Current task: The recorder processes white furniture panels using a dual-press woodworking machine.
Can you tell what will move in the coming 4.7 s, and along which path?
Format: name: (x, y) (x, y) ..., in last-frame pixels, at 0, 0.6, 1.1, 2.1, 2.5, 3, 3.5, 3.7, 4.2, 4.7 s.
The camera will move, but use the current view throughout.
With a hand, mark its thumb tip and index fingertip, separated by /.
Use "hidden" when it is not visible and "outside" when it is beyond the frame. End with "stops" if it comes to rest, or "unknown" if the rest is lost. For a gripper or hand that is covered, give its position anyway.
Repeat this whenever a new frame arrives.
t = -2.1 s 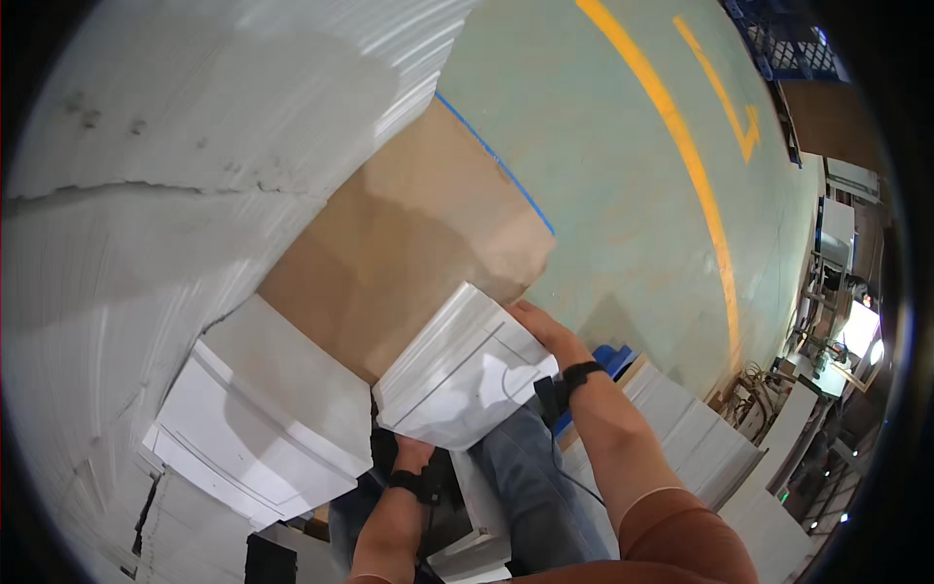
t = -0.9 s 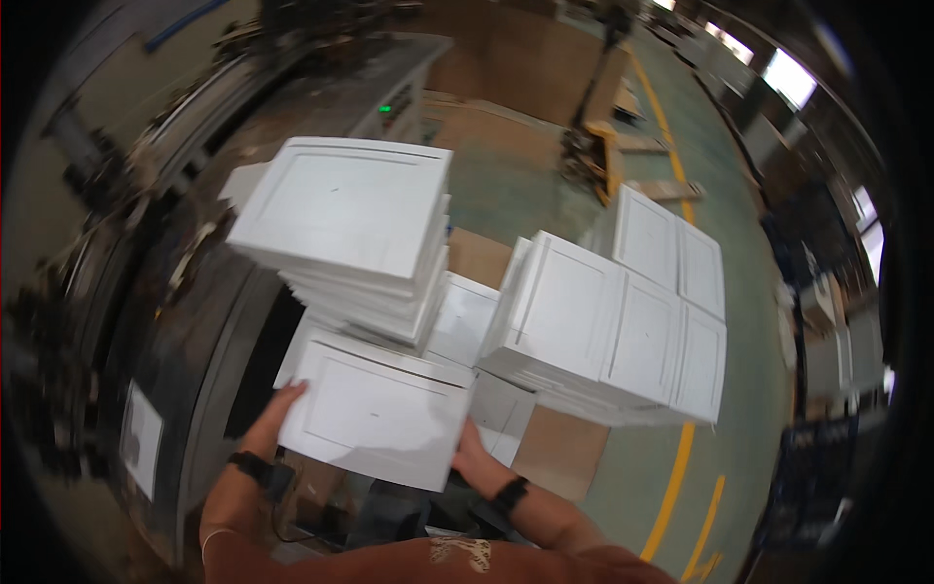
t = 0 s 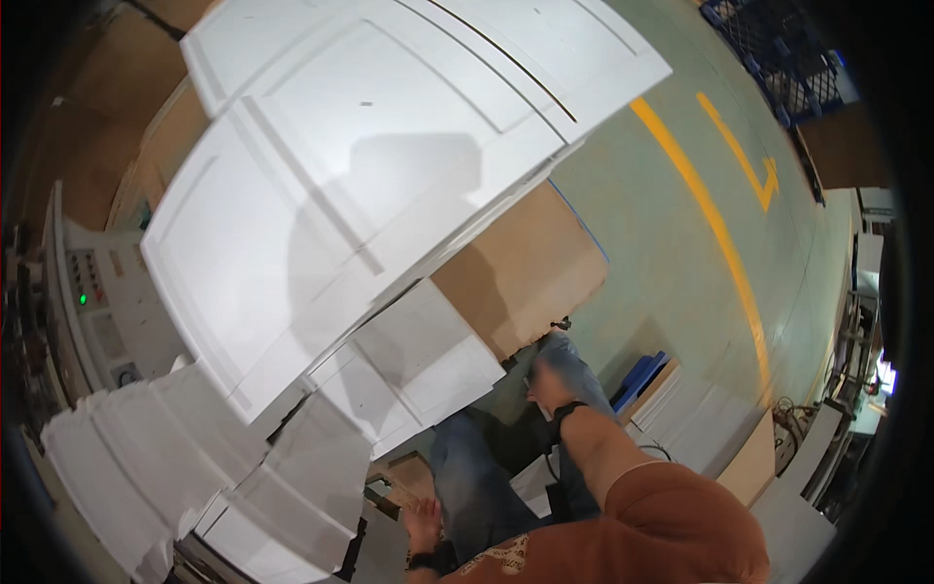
stack of white panels: (426, 350) (436, 347) (441, 358) (481, 363) (531, 373) (596, 455) (335, 579) outside outside outside
left hand: (400, 507)/(413, 496) (408, 429)/(412, 434) (416, 431)/(429, 426) (442, 426)/(454, 418) (449, 418)/(466, 412) (390, 443)/(435, 399) (244, 559)/(264, 517) (212, 570)/(223, 537) outside/(217, 561) (388, 538)/(401, 531)
right hand: (539, 357)/(539, 371) (473, 340)/(481, 337) (485, 359)/(483, 362) (479, 312)/(479, 317) (566, 318)/(552, 318) (640, 366)/(625, 353) (549, 419)/(539, 379) (473, 472)/(465, 433) (266, 517)/(277, 515) (499, 347)/(501, 346)

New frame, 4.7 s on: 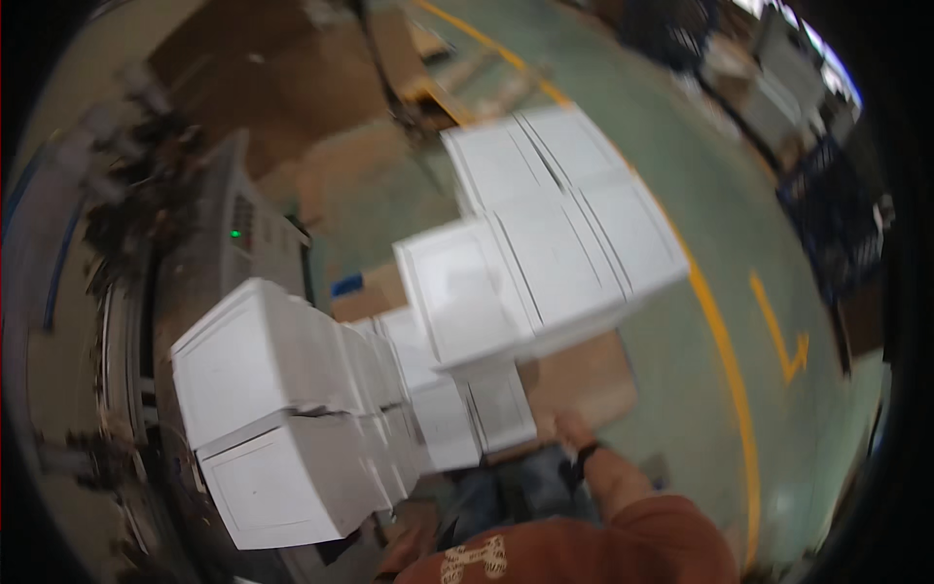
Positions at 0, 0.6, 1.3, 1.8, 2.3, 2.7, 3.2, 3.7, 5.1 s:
thin stack of white panels: (501, 409) (493, 410) (490, 415) (568, 433) (560, 259) (370, 263) (352, 330) (395, 312) (442, 318)
left hand: (409, 530)/(421, 529) (436, 525)/(438, 533) (443, 532)/(446, 540) (454, 512)/(458, 519) (424, 521)/(434, 529) outside outside outside outside
right hand: (546, 418)/(546, 420) (512, 422)/(522, 425) (508, 428)/(517, 416) (596, 452)/(599, 439) (603, 383)/(597, 345) (376, 414)/(373, 376) (336, 517)/(329, 481) (302, 533)/(310, 507) (481, 554)/(481, 537)

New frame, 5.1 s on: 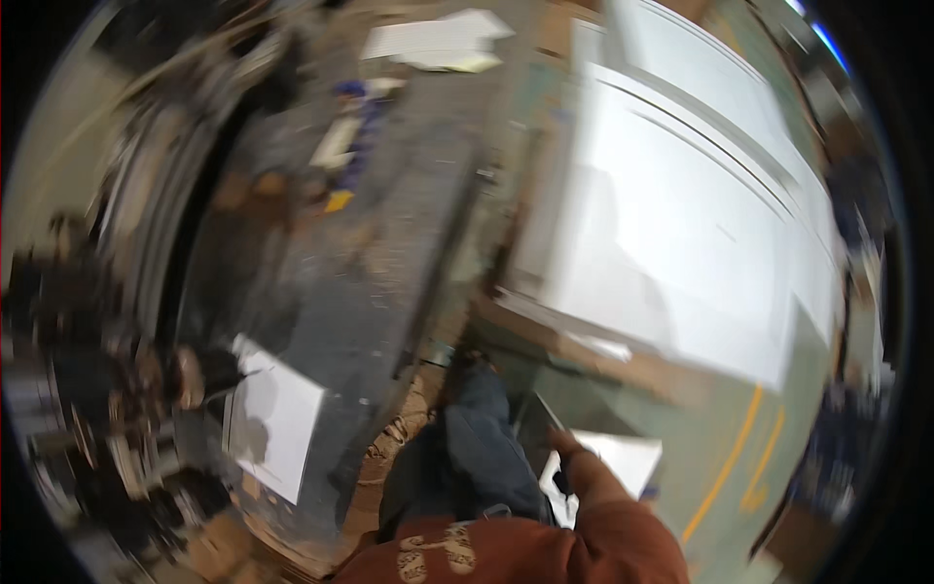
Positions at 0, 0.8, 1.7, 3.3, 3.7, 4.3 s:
white panel: (273, 420) (273, 420) (267, 430) outside stops
white panel: hidden hidden (708, 257) (276, 460) (276, 460) (274, 439)
white panel: hidden hidden hidden hidden (649, 161) (640, 347)
left hand: (382, 527)/(386, 526) (529, 511)/(530, 509) (323, 425)/(281, 430) outside outside (327, 415)/(288, 415)
right hand: (536, 453)/(542, 435) (581, 373)/(583, 361) (706, 258)/(730, 231) (335, 465)/(291, 484) (703, 208)/(724, 166) (730, 338)/(730, 333)

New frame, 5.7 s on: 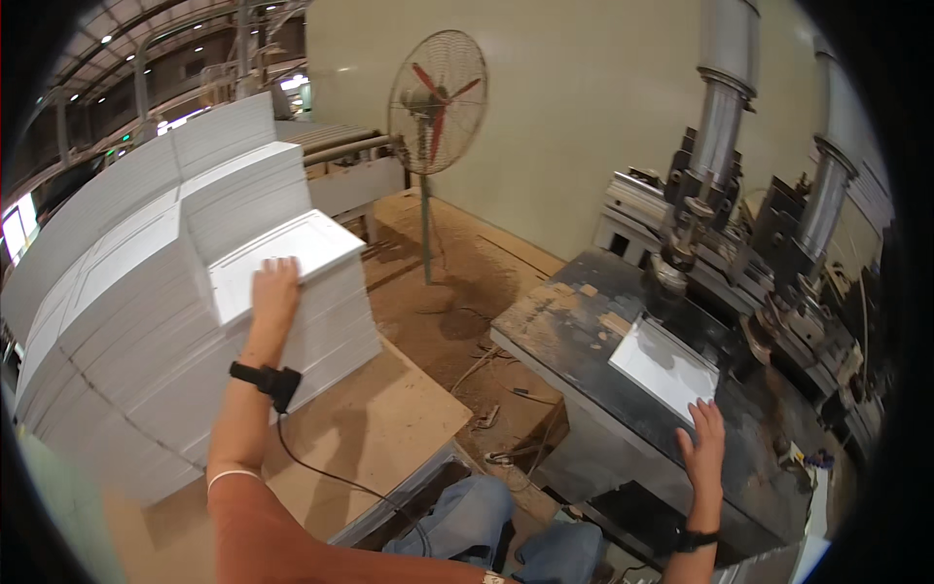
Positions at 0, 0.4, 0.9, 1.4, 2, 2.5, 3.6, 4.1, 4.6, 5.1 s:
white panel: (286, 260) (263, 259) (263, 259) (263, 259) (263, 259) hidden hidden hidden hidden hidden
white panel: (665, 368) (679, 370) (671, 371) (581, 442) (364, 260) (283, 249) (283, 249) (283, 249) hidden hidden
white panel: hidden hidden (789, 512) (673, 387) (671, 372) (671, 372) (554, 443) (335, 252) (278, 245) (278, 245)
left hand: (301, 280)/(291, 263) (436, 329)/(436, 294) (664, 418)/(663, 387) (524, 469)/(554, 460) (355, 295)/(368, 267) (329, 259)/(309, 241) (505, 461)/(535, 456) (334, 280)/(344, 263) (366, 273)/(342, 247) (664, 414)/(658, 384)

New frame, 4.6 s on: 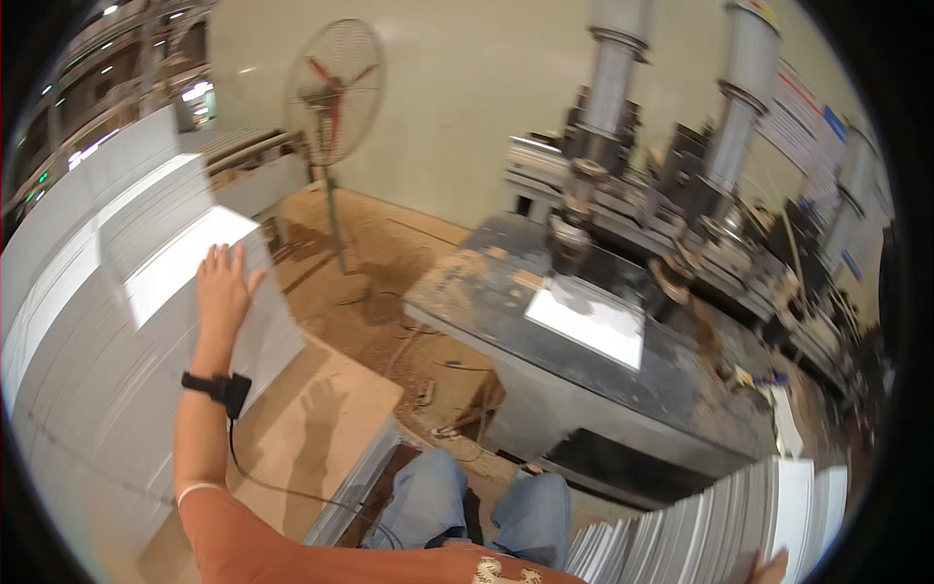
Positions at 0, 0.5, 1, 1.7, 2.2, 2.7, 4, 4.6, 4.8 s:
white panel: (587, 320) (585, 321) (487, 399) (185, 255) (196, 250) (196, 250) hidden hidden hidden
white panel: (792, 514) (701, 417) (594, 329) (587, 325) (587, 325) (540, 374) (189, 245) stops
white panel: hidden (792, 479) (792, 479) (792, 479) (781, 503) (652, 358) (590, 318) (580, 339) (541, 393)
white panel: hidden hidden hidden hidden hidden (784, 510) (784, 510) (656, 396) (618, 352)
left hand: (272, 274)/(247, 252) (591, 364)/(579, 337) (427, 422)/(453, 413) (200, 279)/(177, 269) (511, 351)/(515, 336) (534, 405)/(545, 388) (278, 266)/(268, 229) (577, 400)/(578, 373) (499, 425)/(532, 417)

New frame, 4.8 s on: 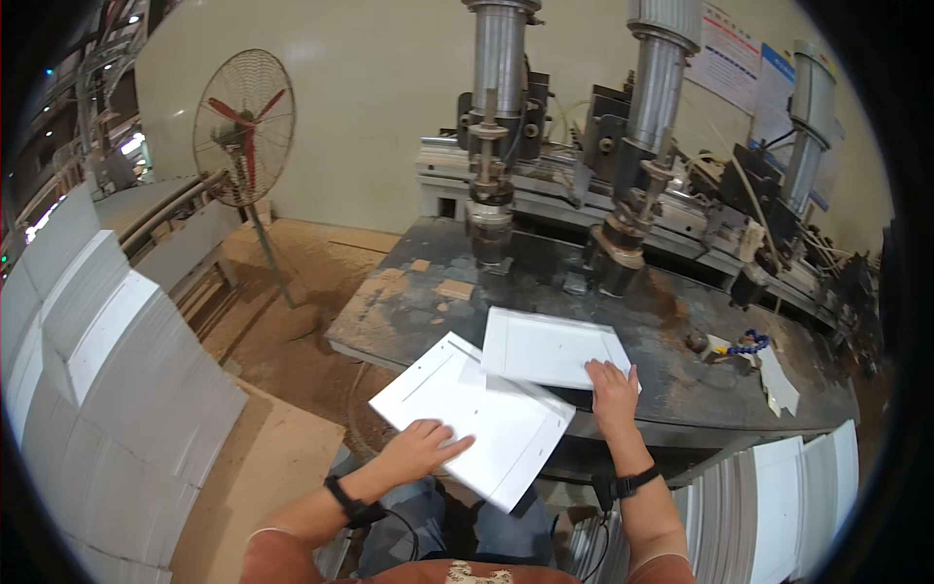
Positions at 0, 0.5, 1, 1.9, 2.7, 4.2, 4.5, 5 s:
white panel: (471, 416) (161, 343) (104, 328) (104, 328) hidden hidden hidden hidden
white panel: (558, 350) (527, 315) (520, 326) (471, 391) (104, 325) (98, 328) (98, 328) hidden
white panel: (779, 504) (779, 504) (779, 504) (570, 361) (506, 327) (345, 436) (143, 320) (97, 319)
white panel: hidden hidden hidden (772, 505) hidden (530, 315) (523, 315) (521, 320)
left hand: (441, 451)/(473, 438) (177, 380)/(186, 342) (131, 334)/(108, 319) (463, 420)/(480, 405) (117, 335)/(113, 320) (321, 473)/(342, 464) (142, 360)/(145, 331) (132, 330)/(110, 310)
right hand: (593, 385)/(590, 366) (553, 358)/(558, 335) (697, 438)/(705, 412) (597, 394)/(589, 377) (548, 351)/(555, 315) (550, 359)/(554, 337) (544, 359)/(555, 328) (753, 491)/(789, 464)

